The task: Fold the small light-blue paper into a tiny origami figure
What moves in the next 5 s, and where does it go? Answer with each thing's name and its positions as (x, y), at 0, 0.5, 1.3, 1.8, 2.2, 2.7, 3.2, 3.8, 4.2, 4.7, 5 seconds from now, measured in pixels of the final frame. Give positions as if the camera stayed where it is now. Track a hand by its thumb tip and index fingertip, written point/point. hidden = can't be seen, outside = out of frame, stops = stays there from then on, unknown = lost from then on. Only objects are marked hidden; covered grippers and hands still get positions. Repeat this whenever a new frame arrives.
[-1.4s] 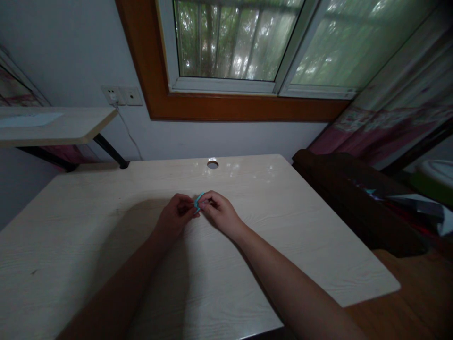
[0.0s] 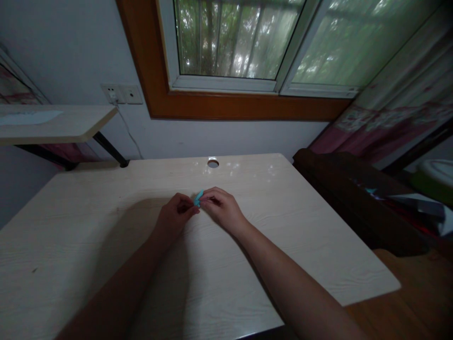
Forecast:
left hand: (198, 209)/(191, 205) (199, 209)/(192, 205) (198, 207)/(191, 203) (198, 207)/(191, 202) (198, 209)/(192, 202) (199, 210)/(191, 202) (198, 209)/(192, 201) (199, 210)/(193, 198) (198, 206)/(199, 212) (200, 209)/(197, 213) (199, 209)/(194, 214)
right hand: (202, 203)/(200, 202) (202, 202)/(202, 202) (200, 204)/(203, 198) (199, 204)/(203, 196) (199, 204)/(204, 196) (200, 204)/(204, 197) (200, 202)/(206, 194) stops

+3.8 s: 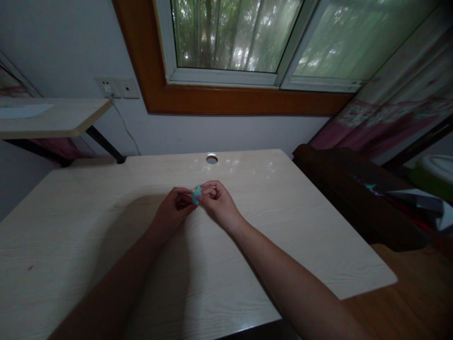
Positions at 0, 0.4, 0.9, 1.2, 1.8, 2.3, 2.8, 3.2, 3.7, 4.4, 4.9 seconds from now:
left hand: (197, 206)/(191, 194) (196, 202)/(197, 208) stops

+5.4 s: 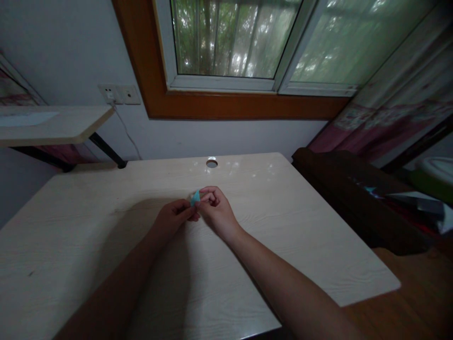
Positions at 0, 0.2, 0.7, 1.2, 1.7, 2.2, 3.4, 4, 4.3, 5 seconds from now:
small light-blue folded paper: (195, 199) (195, 199) (196, 199) (196, 199) (196, 197) (197, 198) (196, 198) (197, 198) (199, 201) (196, 209)

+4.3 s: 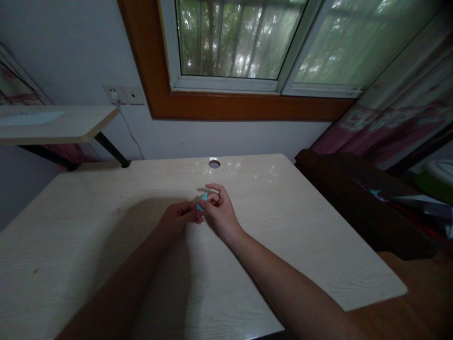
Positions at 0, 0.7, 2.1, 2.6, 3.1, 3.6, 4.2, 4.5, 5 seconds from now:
small light-blue folded paper: (202, 201) (199, 209) (199, 207) (198, 209) (199, 206) (197, 209) (200, 211) (201, 212) (193, 202)
left hand: (201, 213)/(201, 219) (200, 209)/(199, 217) (200, 211)/(201, 215) (200, 211)/(201, 216) (199, 209)/(201, 214) (196, 204)/(198, 212) (198, 208)/(199, 214) (200, 210)/(199, 215) (195, 204)/(193, 210)

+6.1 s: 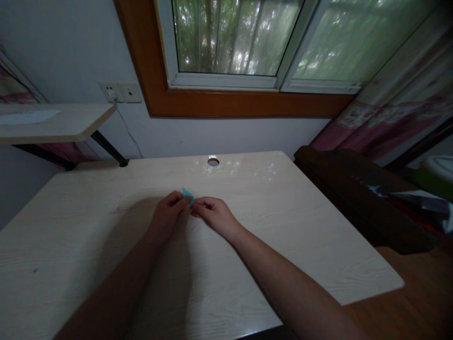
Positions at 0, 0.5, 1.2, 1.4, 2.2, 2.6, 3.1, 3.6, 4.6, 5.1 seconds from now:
left hand: (190, 200)/(183, 208) (186, 197)/(181, 207) (189, 199)/(183, 208) (185, 196)/(185, 202) (191, 203)/(192, 198) (193, 205)/(194, 197) (191, 202)/(191, 198) (191, 204)/(191, 201) (189, 199)/(190, 197) (190, 197)/(185, 189)
right hand: (193, 206)/(191, 211) (194, 205)/(191, 211) (194, 203)/(192, 209) (195, 204)/(193, 209) (203, 198)/(203, 202) (203, 201)/(203, 206) (199, 202)/(200, 195) (199, 203)/(197, 201) (198, 204)/(195, 202) (197, 204)/(192, 204)

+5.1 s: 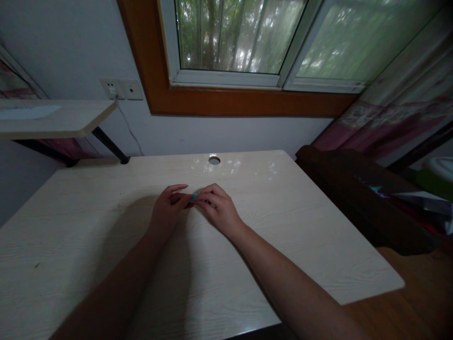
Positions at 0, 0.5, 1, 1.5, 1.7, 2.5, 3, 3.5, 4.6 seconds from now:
left hand: (191, 195)/(186, 187) (193, 196)/(190, 196) (194, 199)/(192, 197) (197, 204)/(195, 199) (195, 201)/(194, 199) (195, 199)/(188, 201) (196, 201)/(192, 199) stops
right hand: (198, 201)/(193, 202) (198, 201)/(199, 200) (197, 201)/(199, 200) (200, 200)/(200, 197) (200, 199)/(200, 197) (199, 199)/(201, 196) (200, 199)/(200, 195) (203, 196)/(203, 188) (204, 195)/(205, 189)

